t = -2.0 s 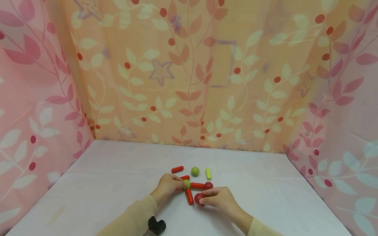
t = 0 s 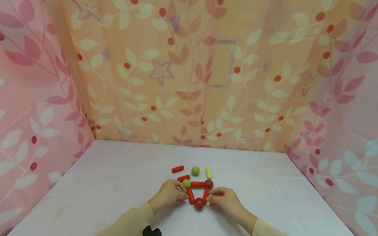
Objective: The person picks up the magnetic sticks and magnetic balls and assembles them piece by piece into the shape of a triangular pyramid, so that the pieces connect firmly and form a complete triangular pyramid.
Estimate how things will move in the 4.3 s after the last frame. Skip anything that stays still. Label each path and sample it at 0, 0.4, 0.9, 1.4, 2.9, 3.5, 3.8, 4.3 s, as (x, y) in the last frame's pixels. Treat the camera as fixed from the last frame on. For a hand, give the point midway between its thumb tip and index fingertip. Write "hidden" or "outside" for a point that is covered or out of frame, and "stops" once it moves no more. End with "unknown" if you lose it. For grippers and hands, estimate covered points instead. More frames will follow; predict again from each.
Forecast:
left hand: (186, 198) (196, 201) (200, 206) (199, 206) (188, 195) (189, 194) stops

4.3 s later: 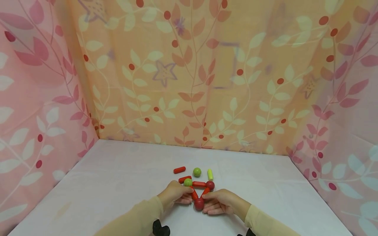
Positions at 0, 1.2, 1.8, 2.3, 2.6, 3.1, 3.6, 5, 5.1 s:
red magnetic stick: (185, 179) (185, 179) (186, 178) (184, 179) (182, 180) (180, 176) (185, 171) (191, 177) (191, 177)
left hand: (192, 194) (180, 177) (183, 180) (181, 181) (179, 184) (177, 181) (184, 175) (190, 180) (190, 180)
right hand: (201, 201) (218, 174) (213, 173) (210, 175) (211, 176) (213, 177) (213, 177) (215, 175) (215, 174)

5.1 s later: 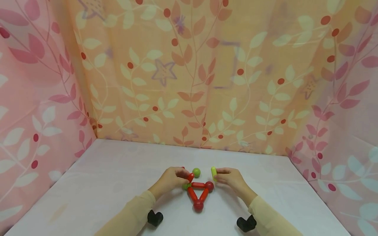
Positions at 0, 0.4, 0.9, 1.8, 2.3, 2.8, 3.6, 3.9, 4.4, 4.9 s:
red magnetic stick: (181, 169) (181, 169) (181, 169) (181, 169) (181, 169) (181, 169) (181, 169) (180, 171) (180, 171) (175, 176)
yellow-green magnetic stick: (214, 174) (213, 174) (212, 177) (209, 178) (205, 179) stops
left hand: (190, 181) (190, 181) (189, 181) (188, 180) (186, 180) (184, 178) (174, 170) (175, 171) (176, 174) (171, 179)
right hand: (214, 174) (213, 176) (212, 179) (209, 180) (205, 181) (204, 181) (208, 175) (207, 174) (205, 176) (205, 178)

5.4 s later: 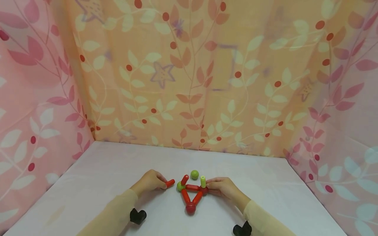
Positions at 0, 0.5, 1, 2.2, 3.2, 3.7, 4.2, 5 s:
red magnetic stick: (169, 184) (175, 188) (188, 192) (193, 196) stops
left hand: (165, 188) (171, 193) (185, 196) (192, 202) (185, 177) (186, 179) (187, 180) (187, 182)
right hand: (205, 186) (205, 188) (204, 188) (205, 187) (203, 179) (201, 180) (199, 182) (198, 182)

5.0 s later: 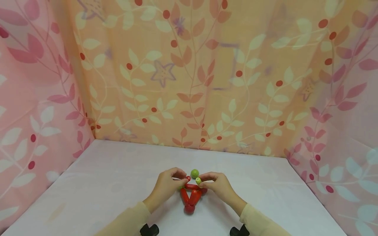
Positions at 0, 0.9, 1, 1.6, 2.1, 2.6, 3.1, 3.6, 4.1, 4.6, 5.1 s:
left hand: (188, 181) (193, 196) (193, 195) (184, 178) (187, 184) (189, 184) stops

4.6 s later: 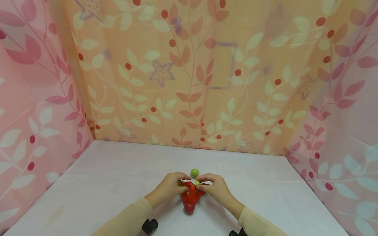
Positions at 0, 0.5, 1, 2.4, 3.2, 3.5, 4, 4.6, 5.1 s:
left hand: (189, 186) (190, 185) (191, 186) (188, 185) (180, 185) stops
right hand: (195, 184) (195, 184) (194, 185) (194, 185) (202, 172) (199, 170) (196, 170) stops

